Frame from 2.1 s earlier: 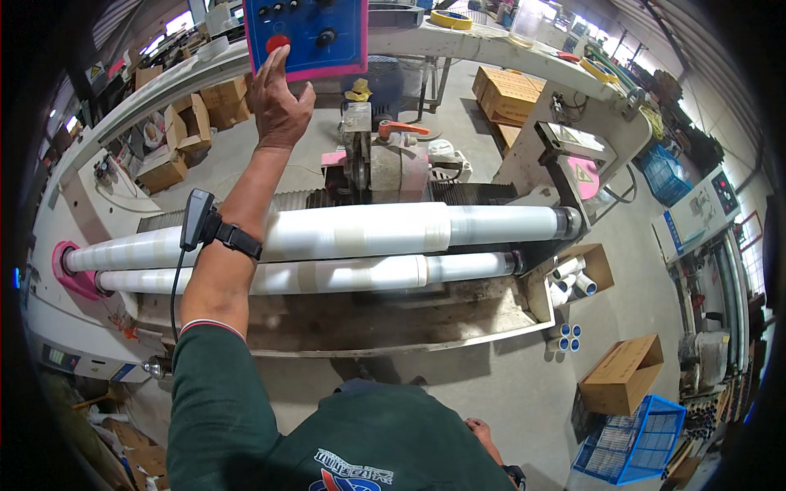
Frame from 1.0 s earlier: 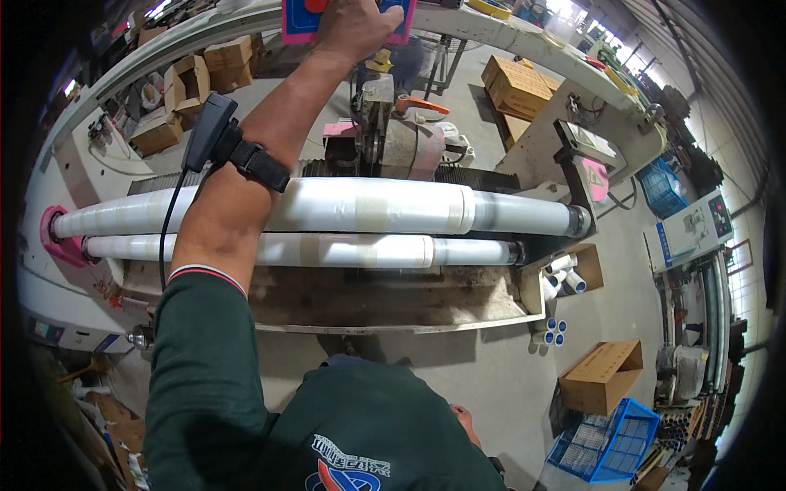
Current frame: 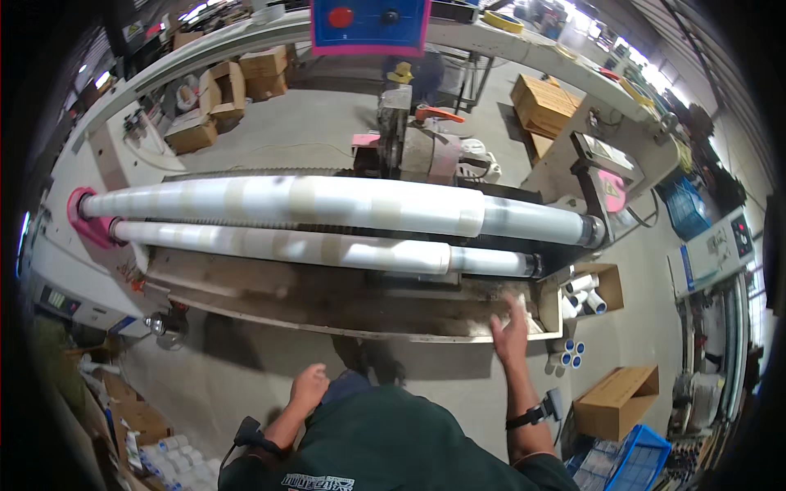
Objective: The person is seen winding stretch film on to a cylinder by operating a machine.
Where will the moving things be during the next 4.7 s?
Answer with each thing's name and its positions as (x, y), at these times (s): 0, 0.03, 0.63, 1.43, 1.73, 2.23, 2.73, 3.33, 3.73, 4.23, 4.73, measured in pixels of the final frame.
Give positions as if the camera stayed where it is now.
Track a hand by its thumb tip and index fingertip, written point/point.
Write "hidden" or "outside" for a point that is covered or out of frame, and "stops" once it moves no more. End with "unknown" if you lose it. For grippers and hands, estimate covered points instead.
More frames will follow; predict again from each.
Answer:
left hand: (328, 378)/(324, 366) (325, 390)/(319, 380) (312, 405)/(302, 401) (325, 445)/(322, 440) (312, 440)/(310, 436) (305, 429)/(302, 422) (298, 423)/(296, 418) (301, 425)/(298, 422) (301, 424)/(300, 420) (290, 409)/(289, 405) (272, 405)/(271, 400)
right hand: (491, 327)/(503, 309) (499, 309)/(513, 286) (508, 211)/(507, 178) (489, 227)/(491, 190) (486, 230)/(487, 189) (485, 225)/(487, 191) (485, 224)/(486, 189) (483, 232)/(485, 188) (457, 234)/(464, 187) (460, 232)/(462, 186) (401, 305)/(408, 269)

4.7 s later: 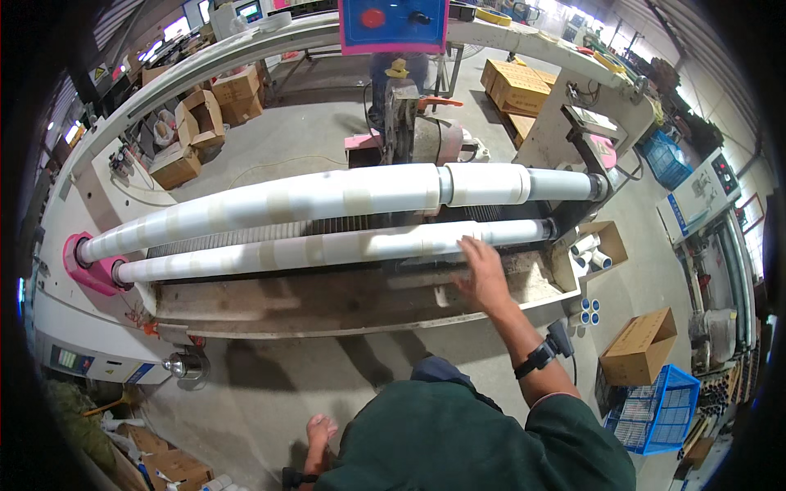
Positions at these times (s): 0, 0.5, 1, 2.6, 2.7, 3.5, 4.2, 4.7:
short white stretch film roll: (399, 188) (399, 188) (399, 188) (399, 188) (399, 188) (399, 188) (418, 187) (411, 187)
left hand: (326, 418)/(322, 415) (318, 401)/(314, 398) (298, 397)/(294, 393) (297, 406)/(294, 402) (297, 407)/(295, 402) (296, 397)/(294, 396) (277, 403)/(275, 399) (270, 399)/(269, 394)
right hand: (458, 277)/(463, 240) (469, 226)/(473, 199) (460, 202)/(464, 175) (435, 206)/(436, 164) (434, 204)/(435, 161) (431, 207)/(428, 162) (433, 207)/(429, 160) (394, 217)/(391, 174)

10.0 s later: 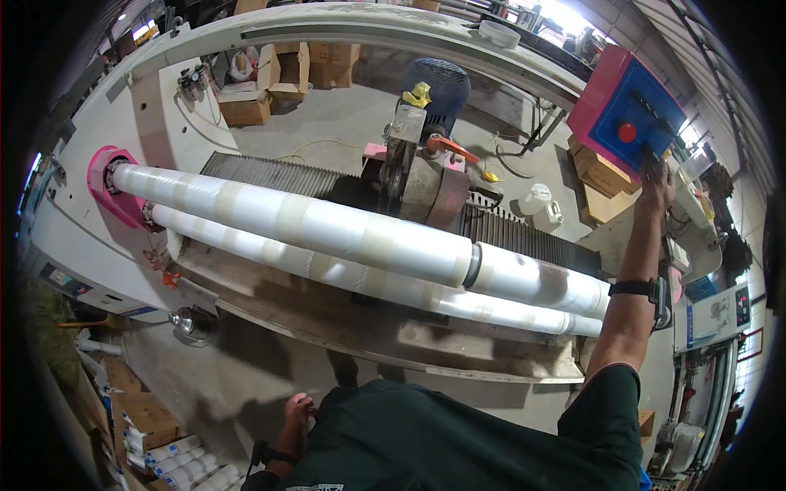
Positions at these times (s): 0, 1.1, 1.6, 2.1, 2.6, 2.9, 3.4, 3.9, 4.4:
left hand: (310, 400)/(309, 394) (293, 387)/(290, 382) (278, 386)/(278, 380) (289, 415)/(287, 409) (280, 434)/(276, 427) (267, 418)/(263, 411) (257, 422)/(257, 416) (264, 425)/(261, 418) (266, 426)/(264, 419)
right hand: (661, 159)/(659, 155) (498, 294)/(511, 241) (498, 293)/(515, 250) (500, 293)/(515, 250) (501, 288)/(516, 248) (498, 285)/(515, 246) stops

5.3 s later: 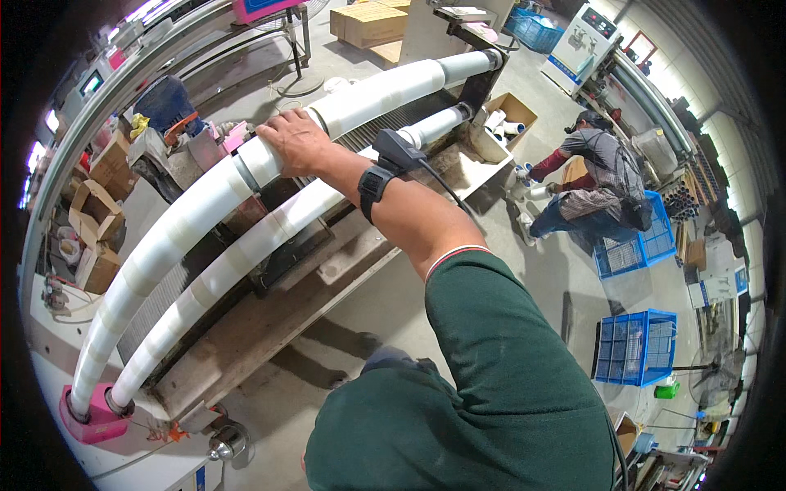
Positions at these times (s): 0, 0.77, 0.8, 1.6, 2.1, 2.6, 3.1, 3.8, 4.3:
short white stretch film roll: (215, 193) (215, 193) (215, 193) (231, 185) (242, 176) stops
left hand: (311, 433)/(312, 433) (320, 451)/(318, 452) (321, 451)/(319, 451) (319, 447)/(313, 442) (304, 449)/(301, 444) (298, 451)/(298, 447) stops
right hand: (284, 165)/(262, 130) (282, 168)/(254, 132) (279, 171)/(250, 135) (255, 192)/(229, 154) (333, 341)/(317, 314) (380, 358)/(384, 341) (358, 357)/(362, 343) (362, 363)/(367, 348) (326, 337)/(325, 315)

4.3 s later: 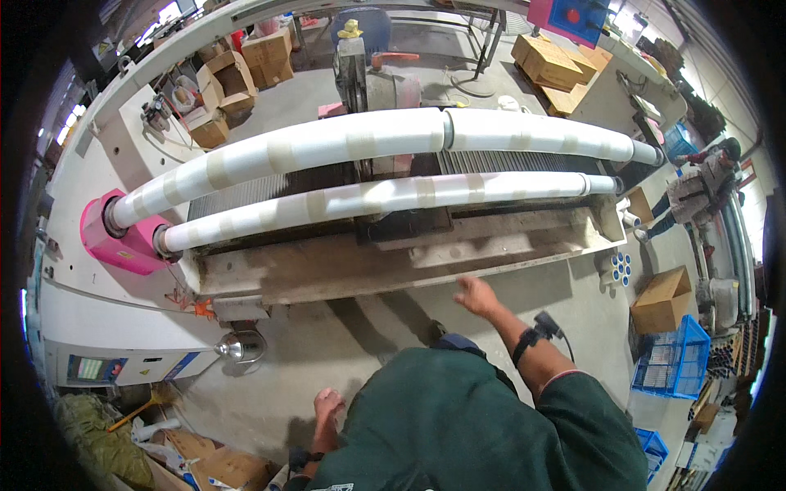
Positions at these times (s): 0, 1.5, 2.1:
left hand: (335, 391)/(332, 387) (325, 376)/(325, 373) (280, 370)/(279, 367)
right hand: (456, 299)/(462, 281) (414, 152)/(402, 108) (379, 327)/(376, 301)

